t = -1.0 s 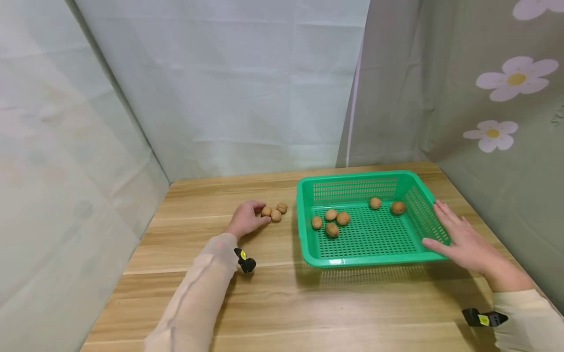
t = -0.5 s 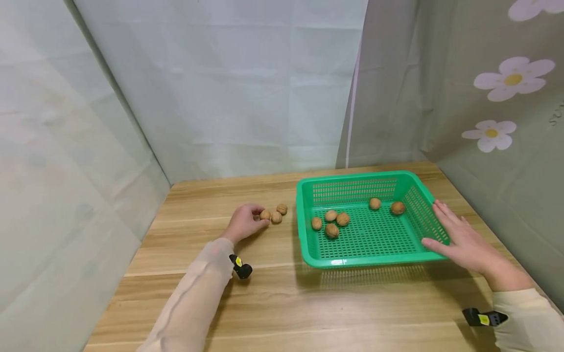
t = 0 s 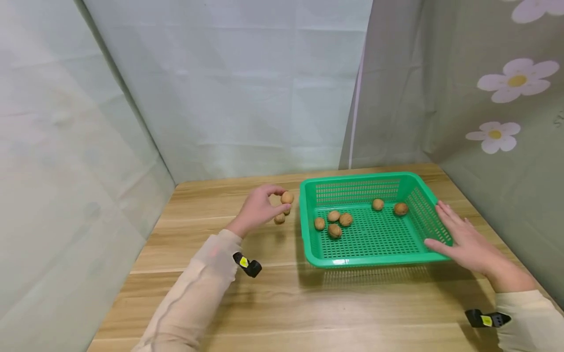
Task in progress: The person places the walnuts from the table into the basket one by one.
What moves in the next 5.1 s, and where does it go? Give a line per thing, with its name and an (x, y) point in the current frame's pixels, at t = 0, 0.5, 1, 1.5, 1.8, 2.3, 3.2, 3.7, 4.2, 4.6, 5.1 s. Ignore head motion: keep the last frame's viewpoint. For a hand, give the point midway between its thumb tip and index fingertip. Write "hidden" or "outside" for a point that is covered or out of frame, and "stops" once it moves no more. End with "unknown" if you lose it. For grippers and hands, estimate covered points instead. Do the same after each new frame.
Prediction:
light brown walnut: (287, 198) (335, 183) (348, 192) (352, 217) (374, 252) stops
light brown walnut: (279, 218) (279, 218) (279, 218) (279, 218) (279, 218) (279, 218) (279, 218) (279, 216) (277, 209) (303, 191) (352, 186)
left hand: (281, 200) (330, 186) (343, 194) (345, 206) (343, 202) (294, 190) (269, 218) (272, 219) (270, 211) (295, 192) (347, 190)

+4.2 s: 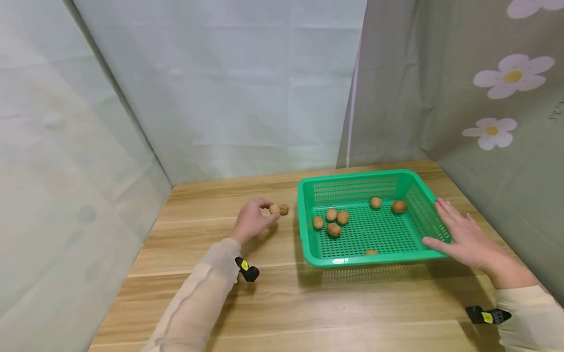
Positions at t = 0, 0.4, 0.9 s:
light brown walnut: (275, 209) (300, 190) (351, 184)
left hand: (268, 211) (293, 192) (344, 189)

